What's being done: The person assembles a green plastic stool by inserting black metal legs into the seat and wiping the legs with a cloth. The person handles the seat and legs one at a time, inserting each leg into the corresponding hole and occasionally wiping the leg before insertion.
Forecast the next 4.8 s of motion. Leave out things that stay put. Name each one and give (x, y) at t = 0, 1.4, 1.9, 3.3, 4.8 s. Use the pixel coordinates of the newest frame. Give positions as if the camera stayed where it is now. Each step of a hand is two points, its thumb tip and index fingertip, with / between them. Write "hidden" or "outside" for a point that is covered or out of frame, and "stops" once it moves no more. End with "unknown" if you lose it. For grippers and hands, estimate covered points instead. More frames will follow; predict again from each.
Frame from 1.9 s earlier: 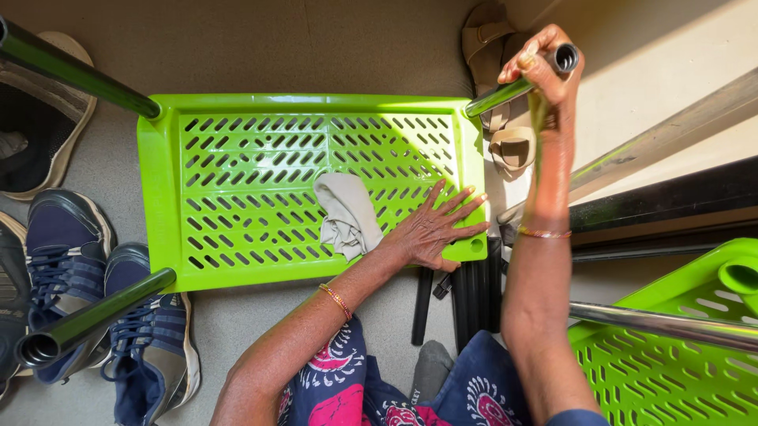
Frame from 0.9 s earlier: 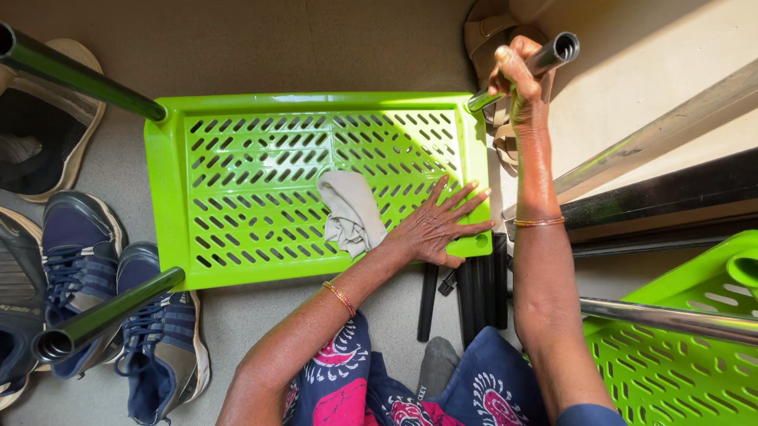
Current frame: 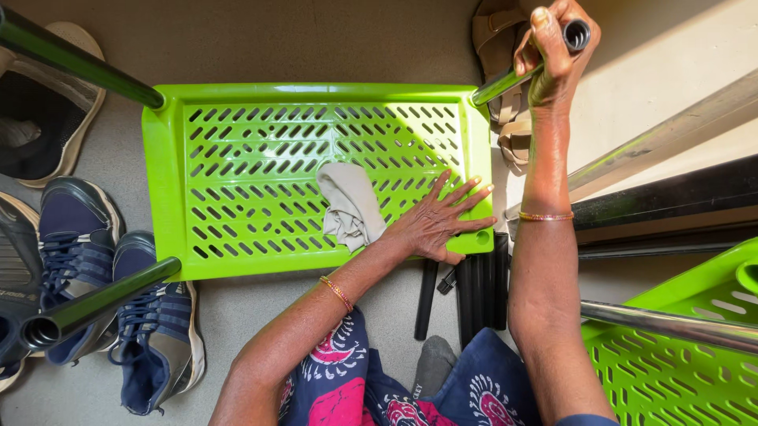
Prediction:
black metal leg: (526, 69) hidden hidden (600, 144) (600, 144)
black metal leg: (426, 297) (426, 297) (420, 269) (299, 145) (379, 132)
off-white cloth: (351, 206) (351, 206) (351, 206) (341, 177) (376, 118)
left hand: (459, 265)/(498, 222) (413, 317)/(436, 297) (377, 326)/(392, 315) (284, 126)/(272, 151) (350, 111)/(318, 115)
right hand: (543, 9)/(544, 31) (584, 234)/(558, 245) (409, 284)/(425, 285) (344, 126)/(341, 108) (376, 91)/(375, 78)

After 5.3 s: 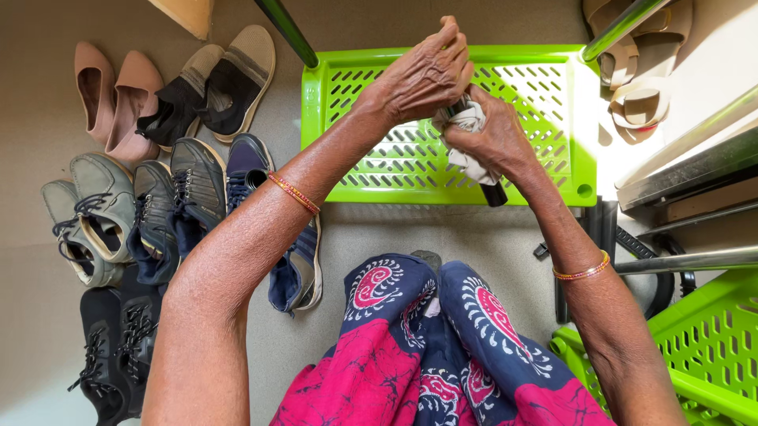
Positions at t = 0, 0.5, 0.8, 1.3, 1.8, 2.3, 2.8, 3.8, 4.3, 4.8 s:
black metal leg: (463, 118) (455, 128) (460, 139) (465, 140) (476, 134) (500, 107) (485, 92) (450, 81) (446, 81) (458, 67)
off-white cloth: (469, 136) (476, 153) (477, 160) (502, 160) (524, 136) (489, 121) (490, 113) (455, 154) (455, 152) (471, 149)
left hand: (452, 77)/(446, 62) (423, 102)/(424, 91) (426, 122)/(430, 109) (407, 120)/(412, 116) (406, 134)/(409, 134) (483, 172)/(474, 179) (523, 30)/(504, 31) outside/(460, 40) outside/(454, 43) (474, 86)/(472, 79)
right hand: (448, 132)/(454, 110) (458, 155)/(462, 130) (456, 162)/(463, 123) (485, 173)/(493, 135) (513, 123)/(522, 116) (482, 110)/(493, 94) (455, 107)/(489, 84) (440, 149)/(435, 131) (436, 145)/(428, 145) (485, 102)/(462, 102)

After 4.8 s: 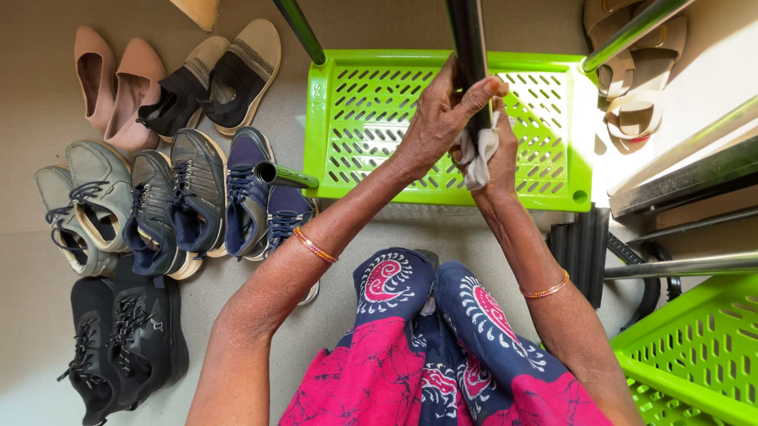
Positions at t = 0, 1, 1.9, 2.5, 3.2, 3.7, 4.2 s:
black metal leg: (473, 65) (416, 75) (418, 80) (426, 83) (491, 99) (728, 243) (672, 223)
off-white cloth: (478, 148) (492, 132) (451, 134) (456, 172) (447, 190) stops
left hand: (489, 84)/(486, 77) (443, 69)/(435, 84) (431, 72)/(428, 84) (426, 55)/(437, 81) (499, 127)/(482, 113) (582, 270)/(588, 207) (580, 247)/(581, 203)
right hand: (496, 101)/(472, 100) (516, 108)/(503, 122) (437, 159)/(452, 119) (442, 156)/(442, 147) (510, 142)/(518, 111) outside (700, 189)/(695, 212)

